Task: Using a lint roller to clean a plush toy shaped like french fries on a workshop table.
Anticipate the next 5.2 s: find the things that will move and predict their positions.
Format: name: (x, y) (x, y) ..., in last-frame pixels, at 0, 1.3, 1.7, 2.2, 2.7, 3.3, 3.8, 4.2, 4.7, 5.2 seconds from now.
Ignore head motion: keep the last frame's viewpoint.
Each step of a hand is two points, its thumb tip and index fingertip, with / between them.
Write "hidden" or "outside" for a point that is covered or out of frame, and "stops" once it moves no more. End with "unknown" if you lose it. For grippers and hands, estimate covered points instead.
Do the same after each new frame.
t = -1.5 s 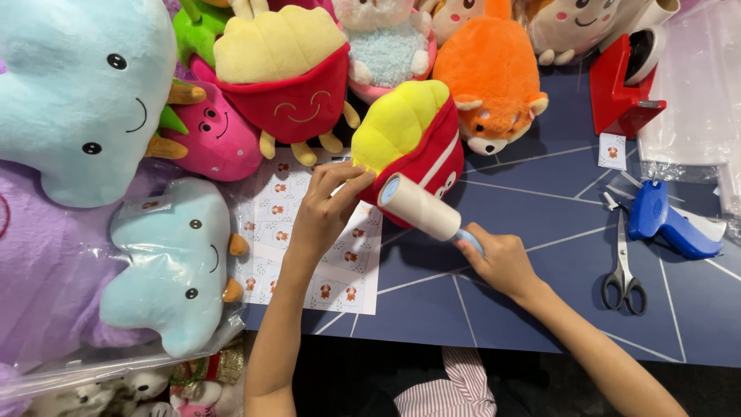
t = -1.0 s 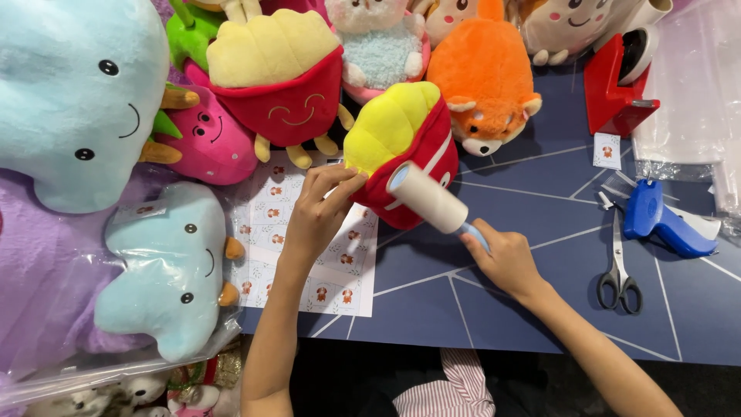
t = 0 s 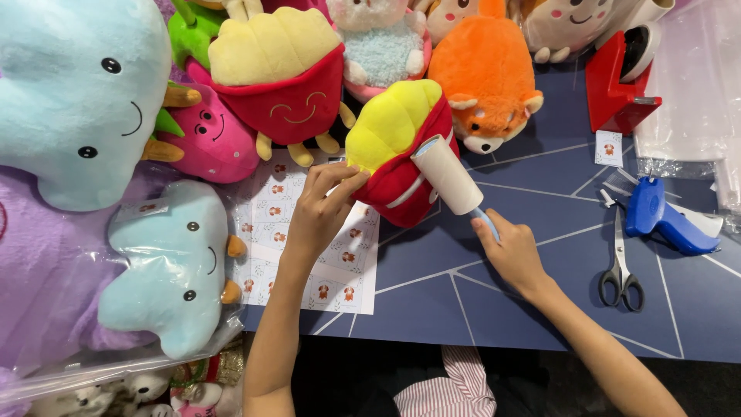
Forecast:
lint roller with light blue handle: (454, 184) (436, 203) (437, 204) (447, 189) (426, 212) (436, 199) (439, 194) (431, 203) (455, 176) (459, 172)
right hand: (476, 222)/(484, 232) (465, 233)/(476, 236) (467, 233)/(476, 234) (471, 224)/(484, 224) (456, 242)/(464, 240) (461, 232)/(470, 236) (462, 229)/(472, 233) (457, 236)/(464, 234) (471, 212)/(476, 224) (473, 210)/(471, 223)

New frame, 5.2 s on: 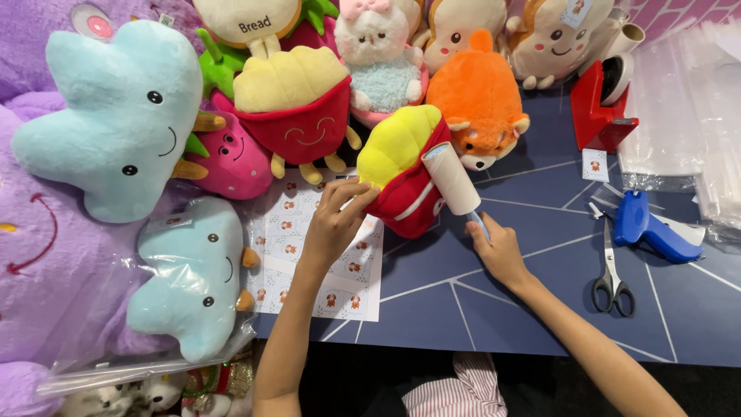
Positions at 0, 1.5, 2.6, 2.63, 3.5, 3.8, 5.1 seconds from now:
red and bright yellow french fries plush: (404, 168) (400, 182) (397, 182) (398, 184) (397, 178) (399, 179) (401, 185)
lint roller with light blue handle: (456, 188) (457, 195) (466, 186) (471, 182) (444, 214) (471, 184) (449, 231)
left hand: (367, 207)/(378, 191) (357, 213)/(362, 205) (348, 208)/(355, 194) (348, 207)/(354, 194) (346, 208)/(353, 193) (348, 207)/(356, 190) (372, 187)/(365, 174)
right hand: (470, 222)/(469, 235) (485, 225)/(489, 219) (483, 219)/(490, 227) (484, 219)/(492, 228) (472, 236)/(476, 236) (485, 219)/(493, 235) (481, 247)/(481, 242)

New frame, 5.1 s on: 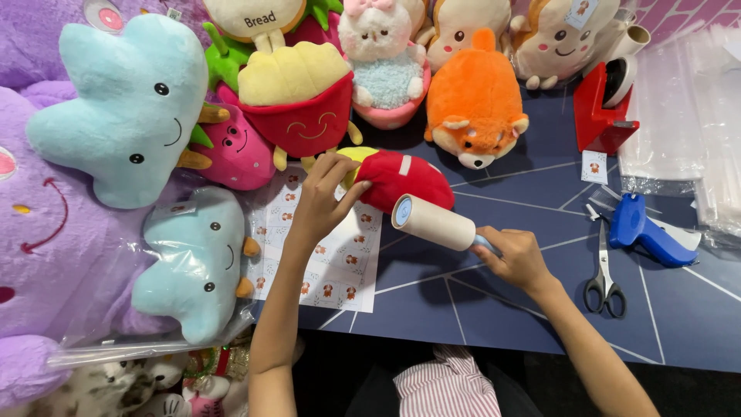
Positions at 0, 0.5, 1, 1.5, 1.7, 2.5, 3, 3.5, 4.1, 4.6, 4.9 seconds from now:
red and bright yellow french fries plush: (396, 180) (390, 173) (410, 179) (399, 173) (405, 173) (389, 165) (389, 163) (392, 163) (381, 165) stops
lint roller with light blue handle: (443, 227) (510, 168) (510, 164) (460, 181) (434, 203) (423, 214) (417, 220) (410, 233) (420, 213) (423, 208) (440, 193)
left hand: (368, 180)/(361, 168) (386, 134)/(367, 129) (420, 120)/(413, 114) (355, 167)/(335, 153) (346, 163)/(341, 163) (347, 168)/(338, 151) (346, 169)/(338, 151) (346, 170)/(339, 150) (332, 166)/(328, 148) stops
right hand: (474, 244)/(475, 239) (519, 206)/(499, 220) (518, 202)/(499, 218) (478, 220)/(478, 224) (460, 237)/(464, 235) (450, 243)/(459, 240) (446, 243)/(454, 241) (441, 249)/(449, 245) (450, 238)/(460, 238) (451, 235)/(462, 239) (459, 228)/(472, 238)

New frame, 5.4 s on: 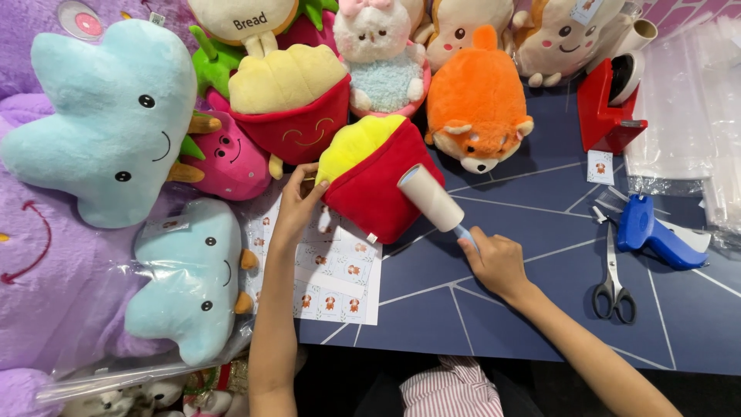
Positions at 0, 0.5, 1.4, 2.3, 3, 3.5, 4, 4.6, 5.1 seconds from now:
lint roller with light blue handle: (438, 205) (424, 224) (438, 207) (462, 188) (459, 189) (473, 179) (466, 187) (459, 193) (461, 191)
left hand: (332, 180)/(327, 165) (337, 182)/(330, 164) (345, 187)/(336, 163) (345, 188)/(338, 166) stops
right hand: (461, 240)/(476, 249) (452, 251)/(467, 255) (459, 244)/(476, 247) (473, 232)/(485, 238) (471, 230)/(485, 235) (482, 222)/(482, 237) (476, 230)/(486, 240) (473, 232)/(486, 245) (477, 232)/(475, 243)

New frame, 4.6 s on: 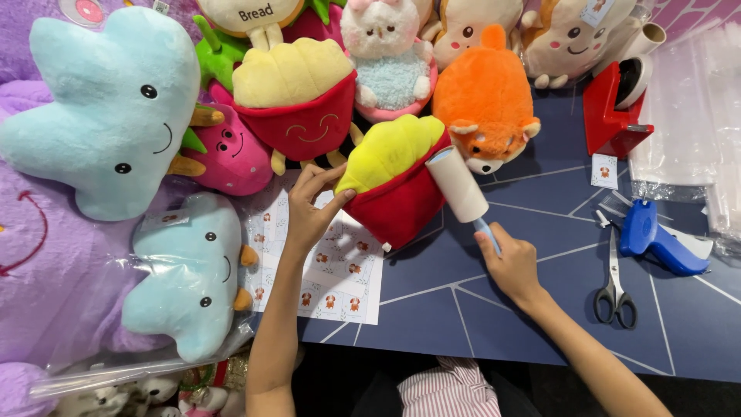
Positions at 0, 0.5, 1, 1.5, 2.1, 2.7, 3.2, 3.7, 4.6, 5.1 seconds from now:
lint roller with light blue handle: (463, 193) (465, 191) (468, 190) (464, 192) (470, 187) (462, 189) (470, 183) (457, 192) (422, 232) (431, 226)
left hand: (354, 191)/(343, 165) (354, 190)/(343, 164) (356, 191)/(344, 165) (356, 192)/(345, 165) (355, 189)/(343, 163) (353, 186)/(341, 161) (352, 186)/(340, 160) (353, 187)/(341, 161) (356, 191)/(347, 170) (370, 200)/(354, 177)
right hand: (477, 233)/(489, 246) (480, 233)/(478, 244) (482, 234)/(478, 242) (480, 232)/(475, 244) (481, 231)/(481, 242) (473, 234)/(479, 243) (478, 226)/(489, 235) (469, 234)/(482, 238) (450, 259)/(462, 260) (456, 256)/(465, 258)

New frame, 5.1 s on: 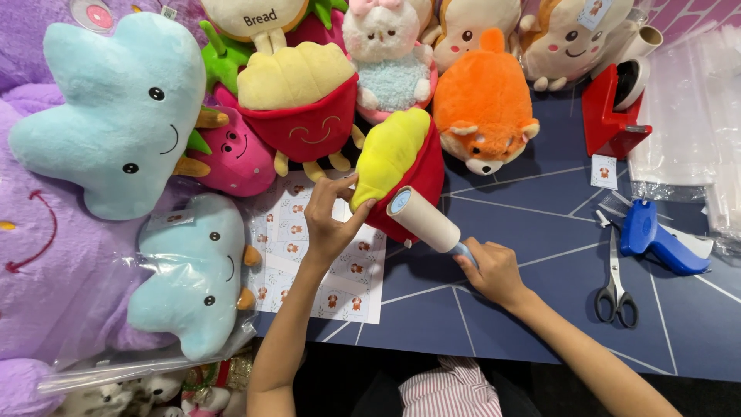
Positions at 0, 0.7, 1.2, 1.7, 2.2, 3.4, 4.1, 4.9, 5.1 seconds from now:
red and bright yellow french fries plush: (401, 171) (400, 173) (401, 171) (401, 170) (399, 170) (389, 175) (389, 185) (396, 190) (398, 188)
lint roller with light blue handle: (432, 226) (450, 204) (443, 211) (435, 219) (442, 211) (454, 195) (437, 210) (438, 211) (463, 193)
left hand: (372, 200)/(356, 176) (376, 204)/(358, 179) (375, 203)/(358, 178) (373, 200)/(356, 178) (372, 199)/(355, 176) (348, 186)/(342, 167) (338, 175)/(335, 159) (335, 169)/(336, 156) (380, 202)/(361, 157)
right hand: (457, 256)/(466, 257) (466, 243)/(477, 249) (462, 249)/(474, 250) (458, 254)/(469, 253) (462, 248)/(472, 249) (466, 238)/(478, 244) (457, 247)/(471, 250) (462, 244)/(474, 251) (477, 231)/(487, 244)

